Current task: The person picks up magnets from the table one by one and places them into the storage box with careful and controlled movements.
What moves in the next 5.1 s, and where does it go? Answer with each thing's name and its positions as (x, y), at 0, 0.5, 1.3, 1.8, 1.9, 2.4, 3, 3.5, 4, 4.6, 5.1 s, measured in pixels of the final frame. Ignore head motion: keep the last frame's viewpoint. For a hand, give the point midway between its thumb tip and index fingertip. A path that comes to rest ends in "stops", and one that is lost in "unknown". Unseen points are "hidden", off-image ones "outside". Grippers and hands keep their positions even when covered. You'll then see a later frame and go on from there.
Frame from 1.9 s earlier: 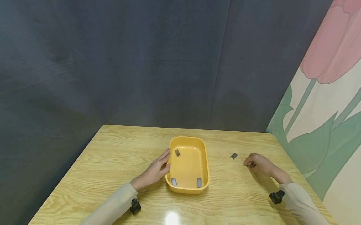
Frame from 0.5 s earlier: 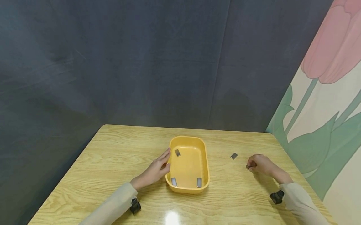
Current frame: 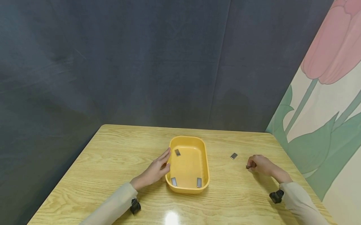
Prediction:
small gray rectangular magnet: (249, 167) (249, 167) (248, 169) (249, 170) (249, 170) (248, 169) (244, 166) (240, 163) (236, 162) (233, 162) (231, 160)
right hand: (253, 170) (252, 170) (252, 170) (252, 170) (251, 170) (251, 169) (247, 165) (243, 162) (238, 160) (236, 159) (234, 157)

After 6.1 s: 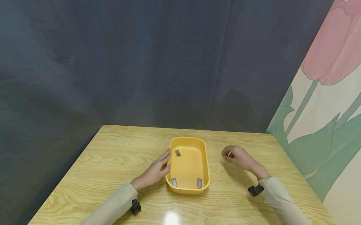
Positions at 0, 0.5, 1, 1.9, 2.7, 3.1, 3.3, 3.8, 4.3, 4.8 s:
small gray rectangular magnet: (224, 158) (220, 156) (216, 155) (207, 151) (199, 149) (197, 151) stops
right hand: (227, 156) (224, 156) (219, 154) (211, 149) (201, 146) (200, 148) (199, 149) (200, 148) (203, 148) (201, 152)

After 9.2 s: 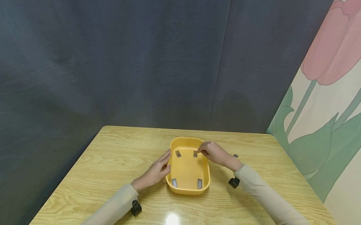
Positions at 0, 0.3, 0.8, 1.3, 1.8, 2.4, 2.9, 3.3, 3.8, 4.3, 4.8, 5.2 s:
right hand: (204, 152) (205, 152) (207, 152) (209, 151) (212, 152) (217, 153) (223, 153) (228, 154) (232, 154) (237, 158) stops

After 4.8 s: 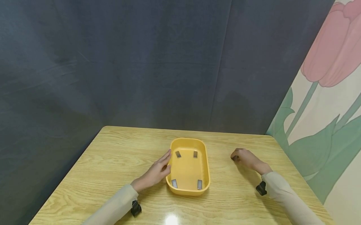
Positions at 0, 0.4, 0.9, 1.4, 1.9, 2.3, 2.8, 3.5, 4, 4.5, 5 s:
small gray rectangular magnet: (235, 157) (234, 158) (234, 159) (233, 159) (233, 160) (233, 161) (233, 163) (232, 163) (231, 163) (229, 161) (226, 160)
right hand: (237, 160) (237, 161) (237, 161) (238, 161) (237, 161) (236, 163) (235, 163) (233, 162) (232, 161) (231, 159) (230, 158)

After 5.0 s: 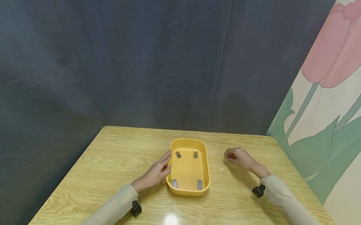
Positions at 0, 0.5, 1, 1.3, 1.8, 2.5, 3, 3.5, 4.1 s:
small gray rectangular magnet: (226, 160) (224, 158) (222, 156) (220, 156) (217, 154) (211, 155) (207, 154) (202, 156) (197, 160)
right hand: (230, 158) (228, 157) (225, 156) (223, 155) (220, 154) (215, 153) (210, 153) (206, 156) (199, 158)

